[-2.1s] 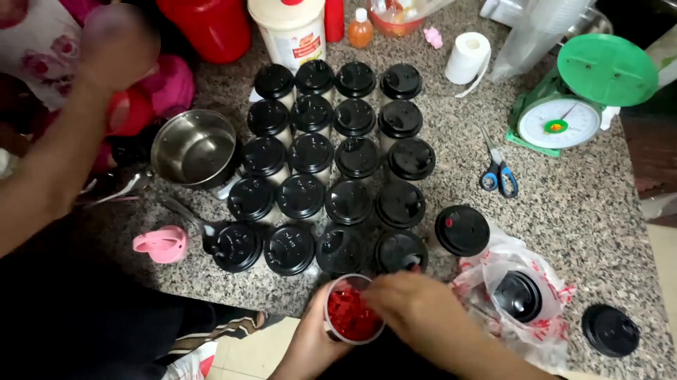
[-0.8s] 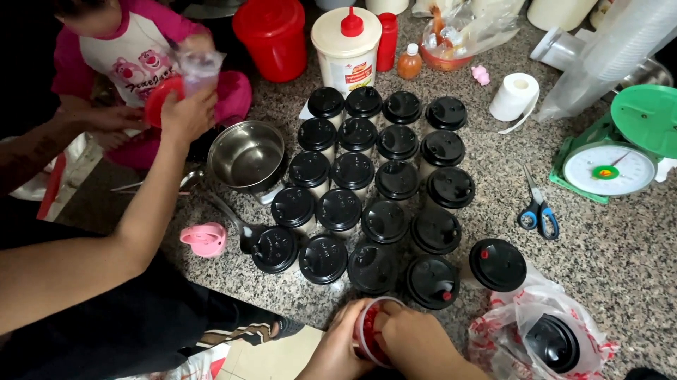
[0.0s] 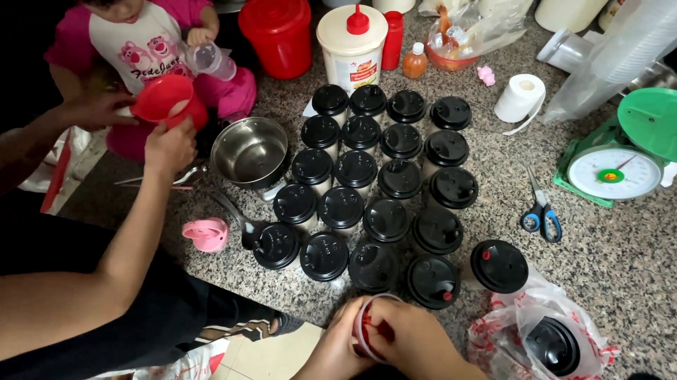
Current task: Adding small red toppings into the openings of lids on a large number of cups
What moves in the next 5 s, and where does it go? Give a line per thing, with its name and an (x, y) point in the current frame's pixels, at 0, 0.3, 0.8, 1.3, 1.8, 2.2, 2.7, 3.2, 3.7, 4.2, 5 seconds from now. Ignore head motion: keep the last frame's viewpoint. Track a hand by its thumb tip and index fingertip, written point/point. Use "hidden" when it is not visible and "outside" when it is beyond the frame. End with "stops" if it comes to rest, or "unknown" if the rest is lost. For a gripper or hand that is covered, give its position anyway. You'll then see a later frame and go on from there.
left hand: (387, 355)/(378, 300) (385, 359)/(380, 298) (391, 355)/(377, 290) (394, 352)/(380, 293) (391, 359)/(379, 296) (389, 357)/(374, 293) (390, 357)/(371, 295) (390, 357)/(372, 294) (399, 351)/(382, 287) (400, 359)/(390, 294) (401, 358)/(389, 295)
right hand: (367, 333)/(382, 331) (372, 328)/(376, 325) (383, 319)/(370, 305) (387, 314)/(381, 302) (436, 305)/(429, 294) (473, 233)/(474, 233) (457, 230)/(453, 235) (459, 228)/(455, 237) (460, 239)/(452, 213) (403, 335)/(398, 330) (397, 337)/(386, 331)

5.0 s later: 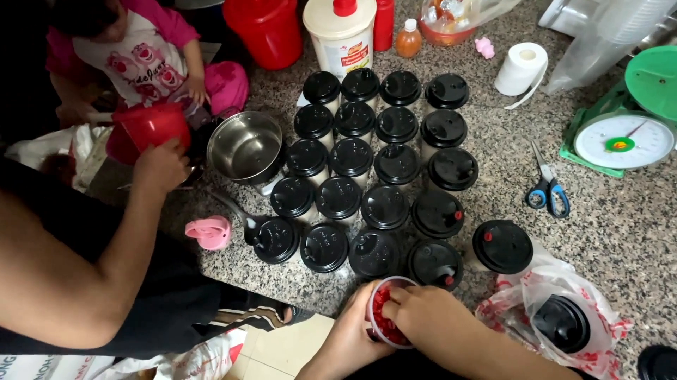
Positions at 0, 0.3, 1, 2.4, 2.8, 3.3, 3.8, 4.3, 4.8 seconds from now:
clear plastic cup of red pieces: (389, 312) (386, 313) (389, 309) (388, 310) (389, 309) (381, 318) (385, 323) (393, 323) (404, 323)
left hand: (405, 344)/(391, 282) (405, 342)/(387, 279) (404, 337)/(389, 280) (406, 337)/(388, 279) (399, 339)/(382, 279) (402, 346)/(373, 288) (403, 352)/(377, 294) (409, 355)/(380, 293) (418, 356)/(395, 292)
right hand: (402, 323)/(391, 317) (394, 325)/(382, 301) (407, 332)/(384, 319) (388, 306)/(387, 307) (445, 223)/(435, 219) (478, 166)/(471, 167) (473, 172)/(467, 173) (473, 174)/(468, 172) (467, 170)/(462, 166)

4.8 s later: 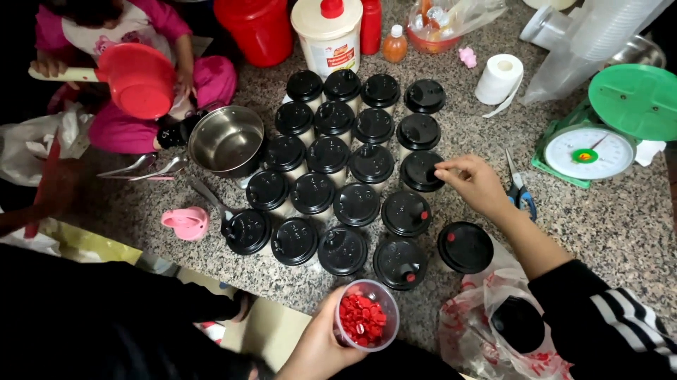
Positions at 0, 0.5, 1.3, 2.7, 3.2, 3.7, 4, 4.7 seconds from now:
clear plastic cup of red pieces: (365, 316) (365, 311) (368, 316) (347, 306) (311, 302) (316, 298) (320, 296) (322, 297)
left hand: (375, 347)/(359, 286) (372, 343)/(356, 281) (371, 341)/(368, 284) (358, 340)/(338, 279) (328, 333)/(301, 280) (331, 328)/(305, 275) (336, 326)/(311, 273) (337, 326)/(314, 273)
right hand: (438, 172)/(434, 169) (436, 176)/(442, 172) (392, 317)/(381, 309) (430, 135)/(423, 135) (416, 129)/(428, 131) (416, 138)/(417, 144) (418, 129)/(424, 142) (415, 130)/(418, 137)

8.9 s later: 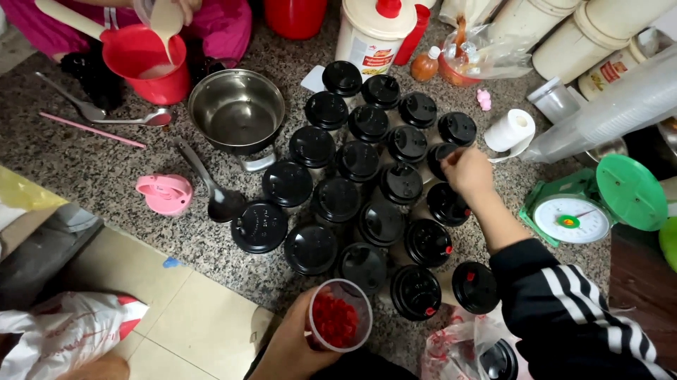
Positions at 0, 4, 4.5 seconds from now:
small red lid stopper: hidden (609, 340) outside
right hand: (444, 163)/(448, 168) (614, 336)/(603, 329) outside

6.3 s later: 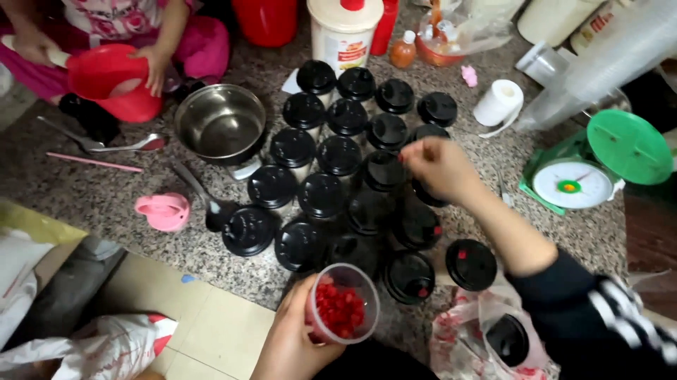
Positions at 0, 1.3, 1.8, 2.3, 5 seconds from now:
clear plastic cup of red pieces: (342, 304) hidden hidden (242, 229) hidden
small red lid stopper: (401, 158) (432, 149) (431, 146) stops
right hand: (404, 157)/(402, 163) (430, 145)/(440, 145) (426, 149)/(434, 152) (269, 192)/(269, 191) (445, 110)/(449, 112)

